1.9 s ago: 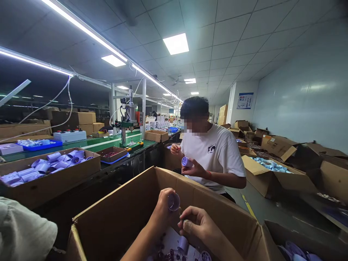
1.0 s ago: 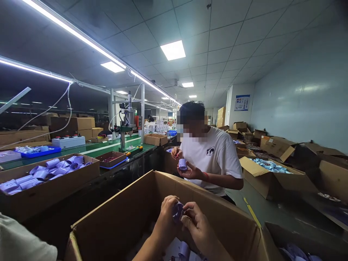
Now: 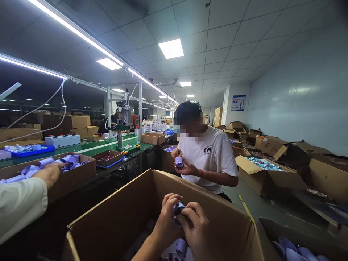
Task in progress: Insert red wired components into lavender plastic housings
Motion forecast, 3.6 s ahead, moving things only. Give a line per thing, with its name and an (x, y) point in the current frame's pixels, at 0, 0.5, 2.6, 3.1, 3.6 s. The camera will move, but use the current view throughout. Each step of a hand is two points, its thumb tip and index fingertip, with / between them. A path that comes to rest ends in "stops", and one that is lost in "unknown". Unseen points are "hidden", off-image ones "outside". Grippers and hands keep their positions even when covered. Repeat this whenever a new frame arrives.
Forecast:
lavender plastic housing: (178, 214) (183, 223) hidden hidden hidden
left hand: (181, 217)/(181, 204) (183, 230)/(185, 219) (179, 220)/(179, 218) (185, 213)/(187, 214) (181, 222)/(182, 222)
right hand: (181, 214)/(181, 218) (189, 220)/(183, 216) (176, 240)/(179, 244) outside outside

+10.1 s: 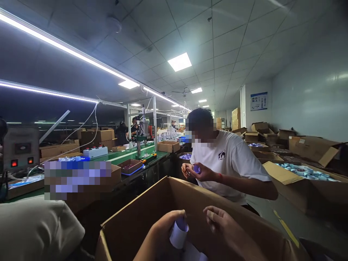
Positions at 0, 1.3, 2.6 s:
lavender plastic housing: (179, 233) (182, 208) (192, 221)
left hand: (186, 212)/(184, 222) (182, 216)/(186, 202) (189, 217)/(195, 210)
right hand: (206, 211)/(205, 215) (195, 228)/(192, 224) (196, 223)/(196, 218)

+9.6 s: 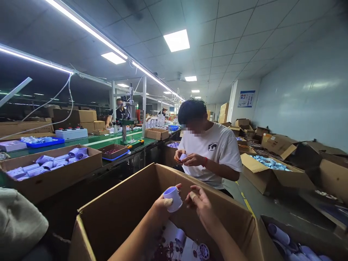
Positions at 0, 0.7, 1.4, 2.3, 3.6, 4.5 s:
lavender plastic housing: (173, 199) (170, 195) (169, 195) (172, 192) (180, 202) (182, 207)
red wired component: (190, 199) (191, 197) (187, 202) (186, 200) (184, 203) hidden
left hand: (172, 200)/(180, 187) (171, 199)/(178, 188) (173, 204)/(171, 188) (175, 199)/(173, 185) (184, 209)/(186, 195) (187, 214)/(189, 200)
right hand: (190, 191)/(190, 190) (185, 197)/(187, 194) (183, 205)/(183, 200) (182, 202)/(181, 199) (183, 206)/(178, 202) (183, 206)/(181, 196)

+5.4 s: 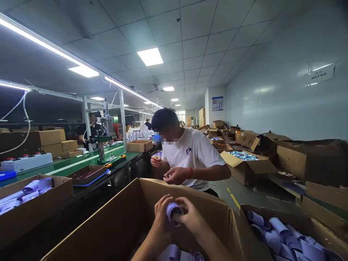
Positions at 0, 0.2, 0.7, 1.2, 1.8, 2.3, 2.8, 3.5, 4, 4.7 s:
lavender plastic housing: (175, 214) (243, 216) hidden hidden hidden hidden hidden hidden hidden hidden
lavender plastic housing: hidden hidden hidden hidden hidden hidden hidden hidden (165, 225) (149, 226)
red wired component: hidden hidden hidden hidden hidden hidden hidden hidden (147, 210) (166, 214)
left hand: (174, 223)/(172, 202) (164, 211)/(167, 203) (166, 204)/(166, 208) (157, 210)/(159, 210) (161, 214)/(164, 214) (162, 221)/(165, 222) (164, 221)/(168, 221) (160, 213)/(161, 210) (156, 210)/(168, 222) (148, 227)/(159, 205)
right hand: (177, 215)/(176, 202) (247, 212)/(253, 211) (231, 196)/(230, 197) outside outside outside outside outside (160, 208)/(159, 211) (162, 216)/(163, 209)

